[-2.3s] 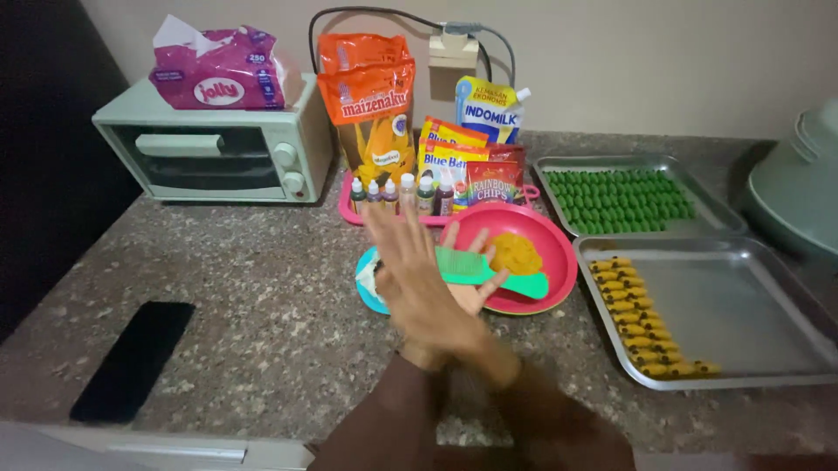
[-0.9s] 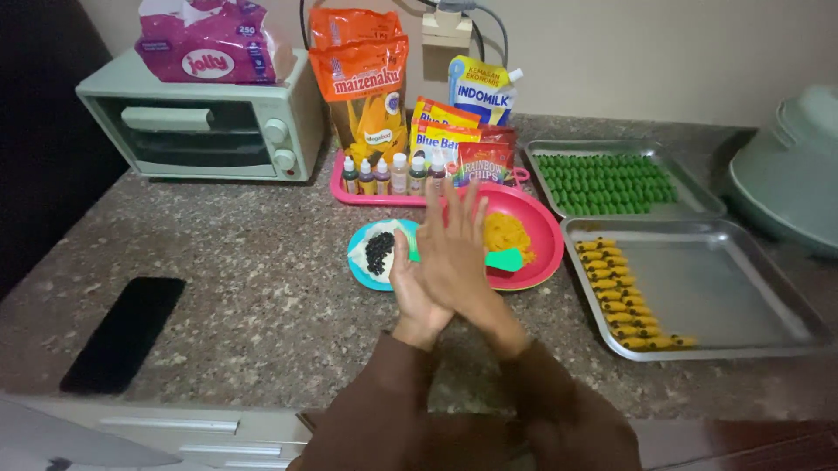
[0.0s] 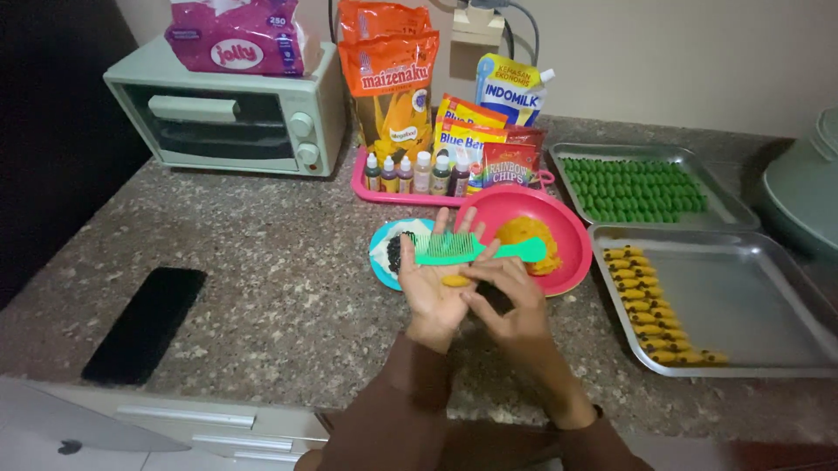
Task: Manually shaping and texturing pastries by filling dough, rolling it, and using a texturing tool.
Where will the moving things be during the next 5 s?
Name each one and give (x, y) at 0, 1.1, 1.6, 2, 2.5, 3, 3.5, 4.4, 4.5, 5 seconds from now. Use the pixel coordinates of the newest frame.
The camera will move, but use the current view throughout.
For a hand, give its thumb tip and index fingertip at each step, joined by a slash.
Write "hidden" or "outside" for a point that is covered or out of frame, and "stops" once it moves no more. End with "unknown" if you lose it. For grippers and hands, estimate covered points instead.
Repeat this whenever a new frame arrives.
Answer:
green plastic comb: (474, 250) (477, 252) (488, 252) (481, 254) (488, 261) (486, 257) (472, 268) (479, 296) stops
small yellow dough piece: (454, 280) (446, 277) (454, 272) (452, 283) (452, 294) (454, 288) (448, 303) (451, 336) stops
left hand: (401, 236)/(445, 210) (410, 232)/(452, 208) (415, 231)/(459, 207) (411, 234)/(453, 211) (421, 231)/(468, 215) (426, 228)/(470, 211) (420, 248)/(454, 224) (424, 273)/(462, 253) (423, 275)/(462, 256) (432, 274)/(467, 260)
right hand: (462, 293)/(461, 270) (447, 283)/(441, 268) (456, 278)/(448, 262) (454, 288)/(445, 272) (456, 295)/(453, 289) (464, 292)/(454, 280) (452, 315)/(457, 298) (450, 339)/(446, 330) (444, 342)/(444, 334) (455, 338)/(445, 327)

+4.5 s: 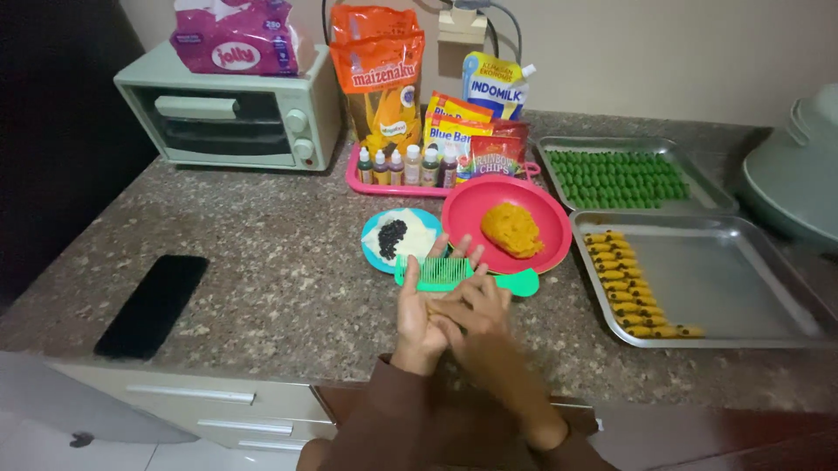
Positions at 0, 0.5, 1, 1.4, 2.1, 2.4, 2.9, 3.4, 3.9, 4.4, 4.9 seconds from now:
green plastic comb: (463, 275) (463, 280) (465, 280) (467, 281) (458, 278) (457, 277) (458, 277) (482, 282) (508, 293) (479, 274) (500, 291)
left hand: (409, 256)/(445, 238) (418, 256)/(451, 243) (424, 257)/(452, 247) (423, 258)/(454, 249) (413, 256)/(444, 245) (406, 258)/(435, 242) (411, 257)/(445, 243) (384, 294)/(381, 217) (413, 247)/(460, 229) (414, 265)/(424, 225) (407, 256)/(451, 228)
right hand: (428, 316)/(427, 309) (438, 313)/(429, 303) (435, 306)/(431, 302) (437, 307)/(429, 295) (432, 310)/(421, 297) (437, 326)/(425, 302) (437, 306)/(424, 289) (407, 249)/(399, 190) (424, 264)/(421, 212) (429, 282)/(426, 239) (439, 264)/(446, 228)

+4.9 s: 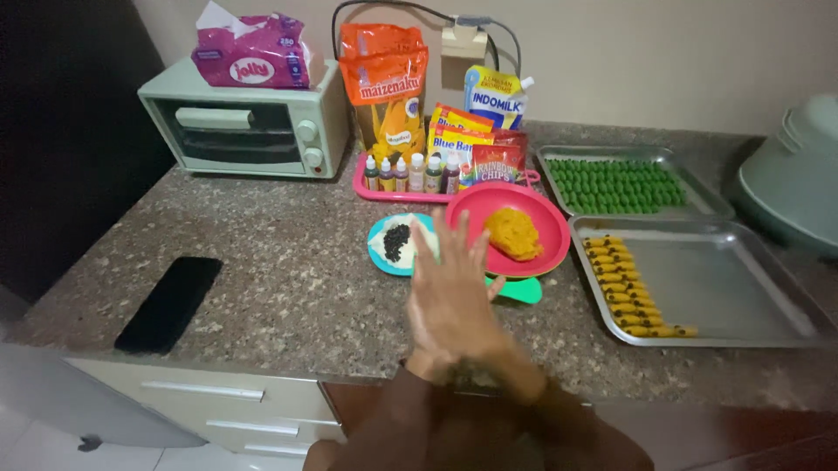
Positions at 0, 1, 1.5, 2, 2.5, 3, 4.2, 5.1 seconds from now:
green plastic comb: (500, 287) (469, 277) (525, 301) (490, 307) (479, 286) (474, 288) (469, 294) (464, 295)
small yellow dough piece: hidden (444, 292) (447, 284) (450, 277) (453, 271) (456, 287) (449, 275) (439, 280)
left hand: (411, 253)/(454, 226) (419, 254)/(459, 243) (440, 263)/(484, 247) (452, 264)/(493, 248) (435, 259)/(459, 241) (435, 256)/(467, 238) (433, 260)/(461, 246) (423, 262)/(453, 249)
right hand: (442, 262)/(449, 227) (446, 296)/(445, 288) (460, 243)/(458, 219) (473, 216)/(471, 211) (452, 281)/(457, 255) (451, 290)/(450, 275) (453, 287)/(455, 260) (445, 290)/(448, 276)

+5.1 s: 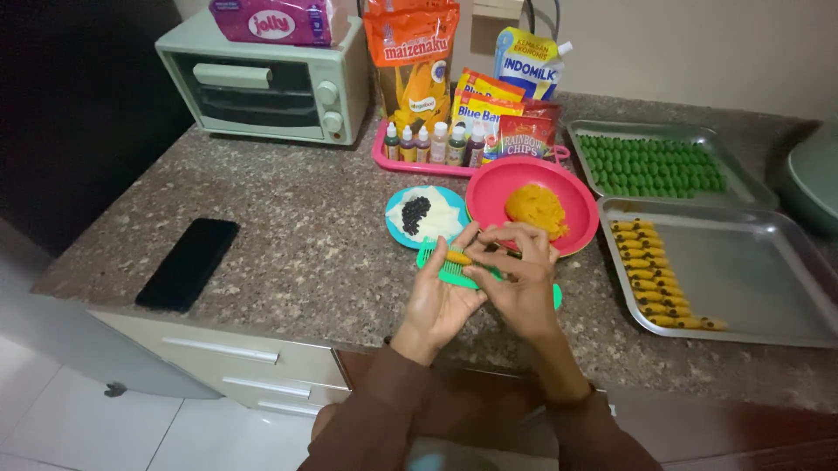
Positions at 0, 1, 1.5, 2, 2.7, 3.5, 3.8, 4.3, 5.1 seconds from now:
green plastic comb: (482, 275) (418, 283) (417, 281) (417, 280) (416, 283) (401, 286) (419, 287) stops
small yellow dough piece: (458, 258) (390, 267) (391, 266) (392, 266) (394, 267) (393, 270) stops
left hand: (442, 239)/(474, 226) (377, 250)/(413, 246) (379, 250)/(416, 253) (381, 250)/(415, 254) (377, 248)/(408, 248) (377, 255)/(406, 253) (377, 253)/(413, 251) (375, 256)/(415, 253) (373, 255)/(408, 252)
right hand: (464, 268)/(468, 254) (429, 228)/(424, 228) (423, 232)/(427, 236) (425, 234)/(431, 239) (394, 257)/(393, 258) (386, 273)/(385, 267) (408, 233)/(406, 232) (425, 228)/(425, 229) (408, 234)/(408, 231)

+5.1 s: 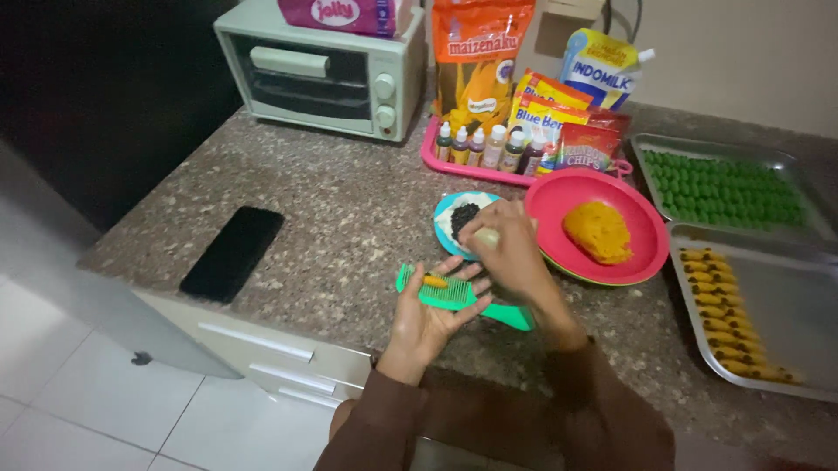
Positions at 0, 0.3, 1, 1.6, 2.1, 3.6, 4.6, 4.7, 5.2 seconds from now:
green plastic comb: (461, 297) (440, 295) (451, 294) (452, 292) (518, 285) (686, 276) (687, 275) (687, 275) (701, 278)
small yellow dough piece: (436, 281) (425, 278) (436, 282) (428, 280) (507, 265) (790, 355) stops
left hand: (421, 262)/(458, 262) (417, 260)/(437, 265) (418, 260)/(444, 270) (413, 259)/(452, 260) (486, 242)/(526, 239) (652, 229)/(691, 235) (655, 228)/(693, 233) (655, 228)/(693, 234) (663, 229)/(706, 231)
right hand: (462, 244)/(462, 241) (429, 281)/(432, 282) (427, 293)/(427, 279) (435, 288)/(431, 275) (515, 283)/(519, 263) (800, 363)/(786, 354) (792, 357)/(786, 351) (801, 355)/(796, 349) (819, 330)/(829, 318)

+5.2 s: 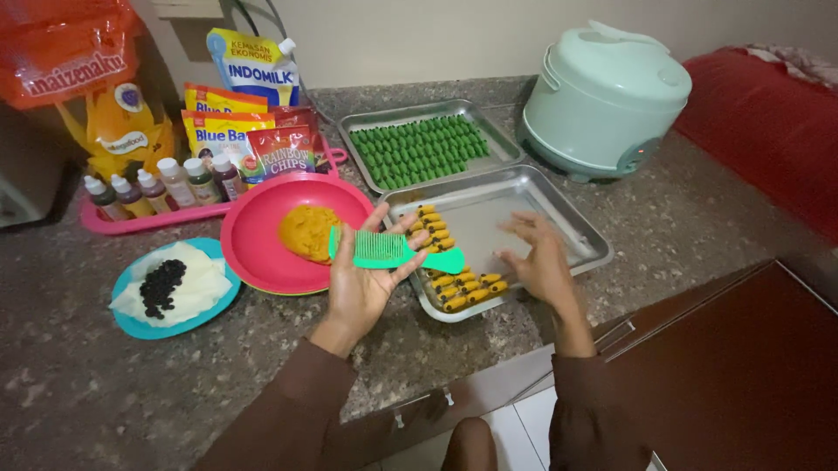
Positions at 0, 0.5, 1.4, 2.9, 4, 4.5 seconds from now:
green plastic comb: (395, 251) (282, 214) (233, 218) (228, 223) stops
left hand: (342, 223)/(386, 207) (194, 206)/(246, 170) (144, 215)/(193, 180) (147, 220)/(190, 190) stops
right hand: (498, 249)/(501, 236) (412, 230)/(407, 221) (330, 273)/(343, 217) (332, 230)/(325, 219) (327, 219)/(325, 213) (325, 220)/(318, 209)

